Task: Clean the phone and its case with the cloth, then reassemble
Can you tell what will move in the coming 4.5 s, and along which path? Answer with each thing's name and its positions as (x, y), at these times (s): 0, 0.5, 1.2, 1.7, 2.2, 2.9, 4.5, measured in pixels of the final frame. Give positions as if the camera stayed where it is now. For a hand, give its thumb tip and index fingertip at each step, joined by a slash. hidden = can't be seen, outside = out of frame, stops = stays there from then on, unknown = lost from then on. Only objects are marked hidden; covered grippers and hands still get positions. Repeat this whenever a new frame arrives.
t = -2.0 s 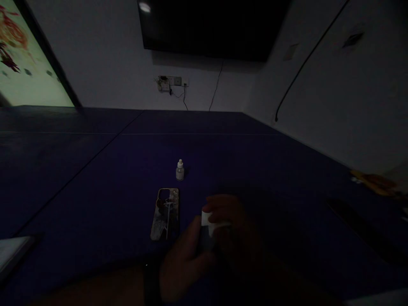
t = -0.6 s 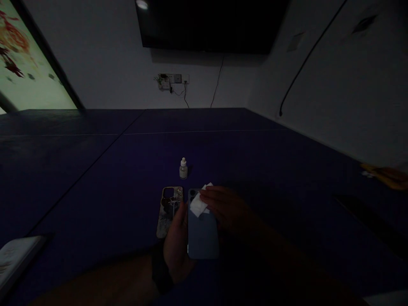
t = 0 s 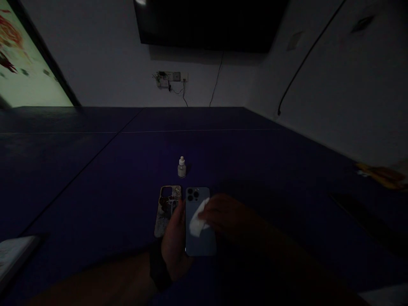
white cleaning cloth: (200, 219) (200, 257) (206, 196) (200, 193) (198, 199) (206, 192) (197, 202)
right hand: (206, 224)/(198, 224) (204, 246)/(202, 249) (212, 201)/(202, 199) (206, 209)/(196, 197) (204, 213)/(197, 205) (210, 203)/(203, 202) (202, 210)/(193, 210)

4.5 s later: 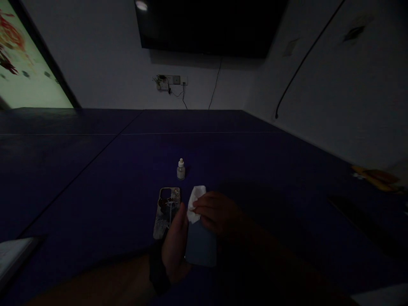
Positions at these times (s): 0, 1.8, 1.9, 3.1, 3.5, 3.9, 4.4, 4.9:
white cleaning cloth: (196, 204) (203, 193) (197, 197) (204, 193) (202, 194) (203, 193) (200, 197) (196, 221)
right hand: (200, 212)/(192, 212) (208, 201)/(197, 198) (203, 211)/(192, 209) (209, 203)/(198, 199) (208, 203)/(195, 199) (207, 204)/(196, 201) (205, 208)/(195, 207) (203, 232)/(195, 234)

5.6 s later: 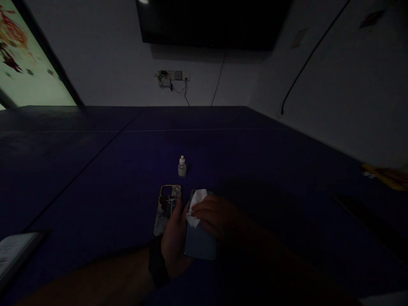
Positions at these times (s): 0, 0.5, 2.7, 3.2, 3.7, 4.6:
white cleaning cloth: (196, 207) (197, 221) (202, 210) (199, 207) (193, 222) (193, 250)
left hand: (185, 198)/(202, 203) (187, 200)/(202, 200) (185, 200)/(201, 202) (188, 200)/(200, 204) (187, 199)/(198, 213) (187, 199)/(206, 202)
right hand: (201, 220)/(193, 221) (204, 229)/(195, 232) (207, 223)/(198, 225) (204, 219)/(194, 220) (202, 236)/(191, 240) (201, 267)/(196, 273)

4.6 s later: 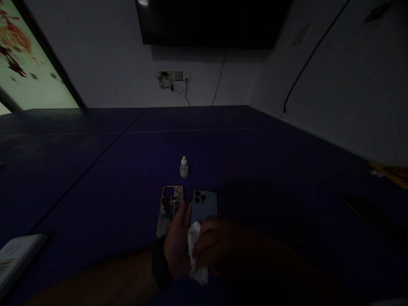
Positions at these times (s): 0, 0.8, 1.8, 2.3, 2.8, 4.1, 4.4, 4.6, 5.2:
white cleaning cloth: (196, 252) (201, 245) (207, 233) (207, 244) (200, 257) (202, 232) (192, 245) (201, 247) (194, 244)
left hand: (189, 200)/(208, 203) (189, 198)/(208, 206) (189, 200)/(204, 208) (190, 200)/(209, 205) (189, 199)/(213, 205) (190, 200)/(206, 209) (189, 198)/(206, 208) (190, 200)/(203, 214) (189, 198)/(209, 207)
right hand: (205, 270)/(200, 276) (209, 259)/(205, 267) (211, 247)/(209, 251) (211, 259)/(213, 265) (210, 273)/(213, 276) (204, 245)/(204, 249) (200, 258)/(198, 261) (206, 264)/(209, 268) (202, 258)/(195, 263)

